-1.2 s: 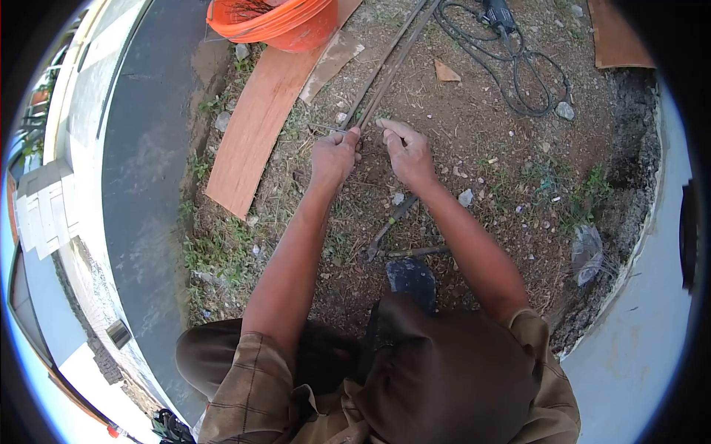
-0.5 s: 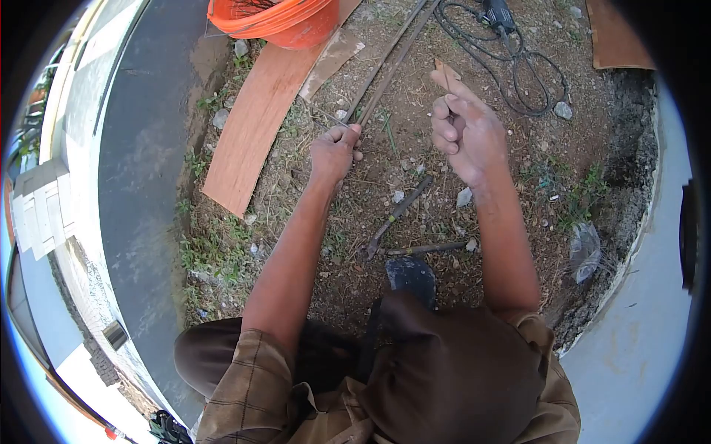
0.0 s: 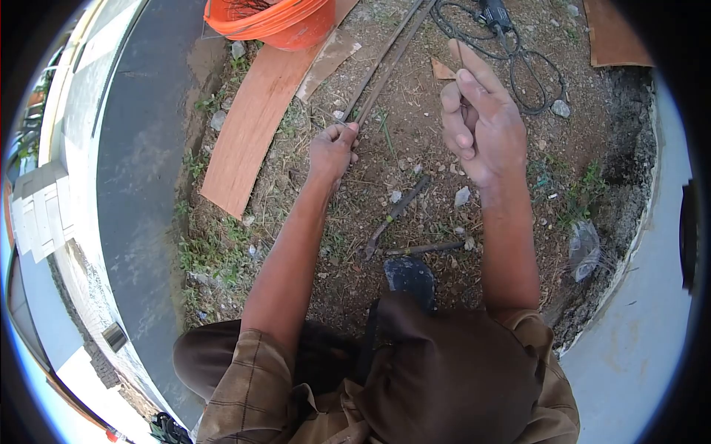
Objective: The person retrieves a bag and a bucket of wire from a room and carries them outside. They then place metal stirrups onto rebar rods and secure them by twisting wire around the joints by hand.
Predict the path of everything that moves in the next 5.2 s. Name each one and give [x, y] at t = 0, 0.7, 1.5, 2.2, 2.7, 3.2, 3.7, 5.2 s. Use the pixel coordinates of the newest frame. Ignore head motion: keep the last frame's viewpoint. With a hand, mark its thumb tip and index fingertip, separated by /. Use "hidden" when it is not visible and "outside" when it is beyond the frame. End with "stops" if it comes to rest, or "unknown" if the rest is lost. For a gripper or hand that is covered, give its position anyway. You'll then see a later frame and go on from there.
short thin tie wire: [461, 58] [380, 136] [355, 130] [351, 130] [351, 130] [352, 130] [349, 132] [344, 130]
left hand: [355, 124]/[356, 138] [351, 125]/[353, 138] [350, 126]/[353, 129] [344, 126]/[330, 139] [361, 126]/[356, 129] [346, 120]/[344, 131] [351, 140]/[352, 144] [349, 144]/[359, 146]
right hand: [466, 80]/[449, 51] [394, 145]/[383, 138] [366, 139]/[359, 133] [356, 134]/[351, 131] [356, 134]/[352, 131] [356, 131]/[349, 135] [359, 129]/[354, 135] [355, 135]/[358, 137]

